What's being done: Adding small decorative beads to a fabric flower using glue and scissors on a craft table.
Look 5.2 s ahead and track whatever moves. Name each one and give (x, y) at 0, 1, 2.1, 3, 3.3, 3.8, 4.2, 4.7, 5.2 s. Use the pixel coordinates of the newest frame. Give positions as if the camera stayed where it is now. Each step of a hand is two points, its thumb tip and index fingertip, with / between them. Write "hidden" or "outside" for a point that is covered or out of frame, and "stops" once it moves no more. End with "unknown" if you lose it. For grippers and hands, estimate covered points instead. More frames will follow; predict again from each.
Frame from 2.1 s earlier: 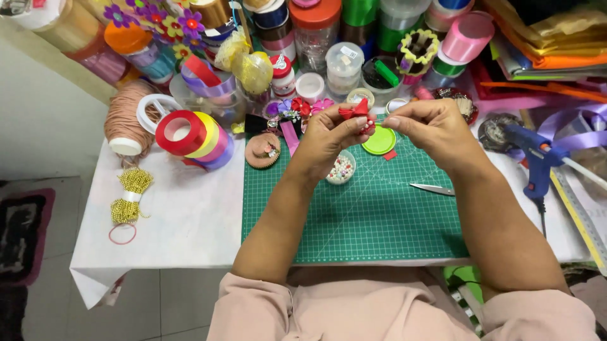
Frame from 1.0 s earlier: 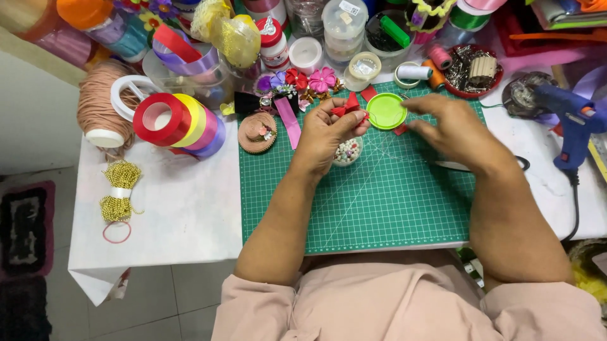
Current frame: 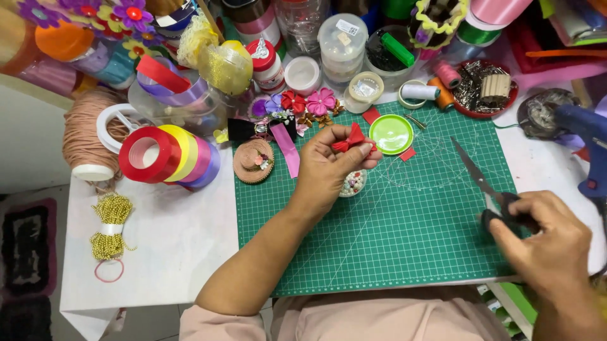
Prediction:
red ribbon flower with white beads: (354, 140) (351, 156) (355, 158) (343, 139) (340, 145) (350, 158) (351, 161) (283, 109) (167, 107)
black-handled scissors: (487, 189) (410, 200) (415, 203) (509, 194) stops
sewing needle with thread: hidden hidden hidden hidden hidden (370, 169) (373, 166) (452, 106) (553, 73)
left hand: (370, 150)/(363, 139) (366, 163)/(361, 153) (368, 166)/(363, 155) (347, 146)/(355, 131) (354, 154)/(353, 132) (369, 169)/(366, 150) (367, 175)/(367, 162) (293, 122)/(290, 109) (180, 113)/(177, 97)
right hand: (492, 216)/(513, 209) (422, 223)/(445, 219) (428, 226)/(446, 226) (407, 184)/(405, 149) (359, 182)/(353, 145) (376, 170)/(371, 170) (377, 166)/(373, 162) (454, 109)/(454, 103) (565, 72)/(569, 71)

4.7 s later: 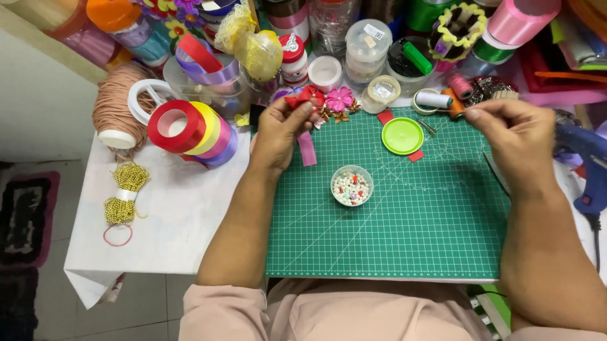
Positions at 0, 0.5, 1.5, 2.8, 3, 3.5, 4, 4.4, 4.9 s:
red ribbon flower with white beads: (306, 99) (205, 81) (282, 104) (373, 156) stops
sewing needle with thread: (463, 113) (557, 92) hidden (390, 171) (390, 171) (388, 171) stops
left hand: (315, 112)/(313, 100) (216, 87)/(215, 74) (281, 113)/(280, 94) (378, 168)/(384, 143) (379, 168)/(385, 144) (379, 170)/(385, 146) (378, 167)/(384, 143) stops
right hand: (465, 116)/(465, 111) (568, 92)/(571, 92) (606, 80)/(593, 72) (400, 174)/(393, 168) (399, 174)/(392, 168) (399, 174)/(391, 167) (397, 174)/(390, 166) (397, 173)/(389, 167) (399, 167)/(391, 164)

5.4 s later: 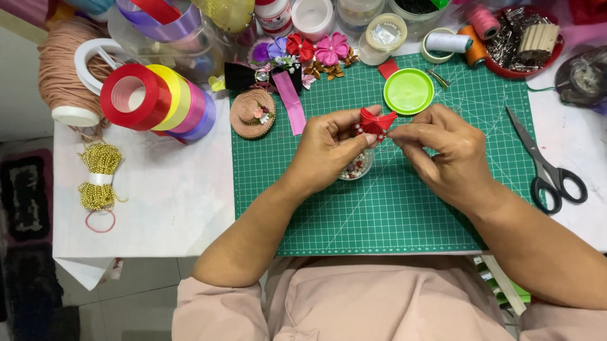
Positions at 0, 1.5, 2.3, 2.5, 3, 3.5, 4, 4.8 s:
left hand: (377, 138)/(379, 106) (369, 132)/(370, 101) (372, 127)/(371, 102) (370, 127)/(370, 103) (371, 130)/(371, 103) (373, 126)/(370, 103) (368, 129)/(371, 106) (372, 129)/(369, 97)

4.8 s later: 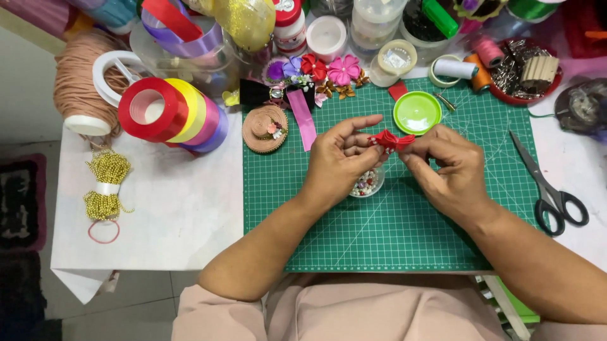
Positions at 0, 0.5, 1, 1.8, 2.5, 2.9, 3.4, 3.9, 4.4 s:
red ribbon flower with white beads: (391, 142) (395, 139) (392, 138) (394, 136) (395, 139) (397, 138) (399, 138) (402, 135) (399, 140)
left hand: (385, 149)/(383, 119) (384, 151)/(375, 112) (385, 155)/(373, 114) (385, 155)/(369, 106) (379, 146)/(363, 98) (380, 147)/(361, 97) (383, 146)/(361, 95) (382, 148)/(362, 94) (382, 145)/(354, 93)

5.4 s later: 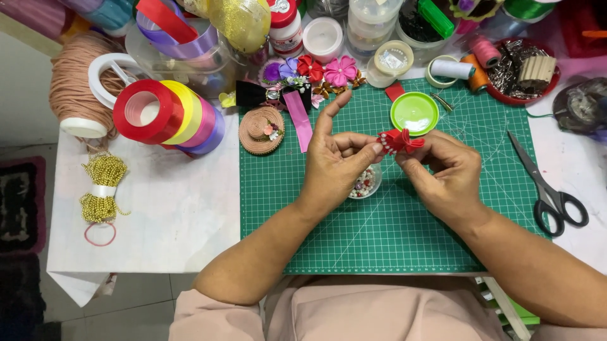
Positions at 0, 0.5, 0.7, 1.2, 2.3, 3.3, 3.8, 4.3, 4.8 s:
left hand: (380, 146)/(347, 93) (380, 149)/(351, 98) (378, 148)/(349, 98) (378, 146)/(350, 100) (379, 143)/(379, 121) (379, 146)/(384, 129) (380, 146)/(381, 142) stops
right hand: (396, 154)/(403, 162) (397, 156)/(404, 160) (397, 155)/(404, 160) (395, 153)/(403, 159) (390, 150)/(398, 156) (388, 153)/(390, 153) (389, 153)/(390, 152) (393, 149)/(392, 148) (394, 149)/(393, 146)

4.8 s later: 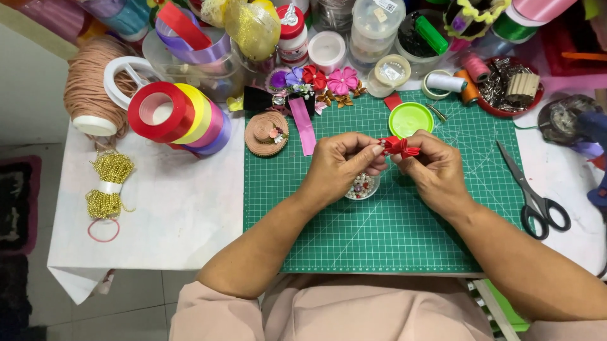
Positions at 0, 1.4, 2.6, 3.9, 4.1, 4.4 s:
left hand: (381, 148)/(384, 147) (384, 153)/(381, 146) (384, 153)/(390, 152) (386, 159)/(392, 155) (387, 160)/(393, 155) (392, 163)/(391, 164)
right hand: (392, 153)/(390, 151) (396, 160)/(403, 166) (397, 166)/(400, 171) (393, 168)/(393, 165) stops

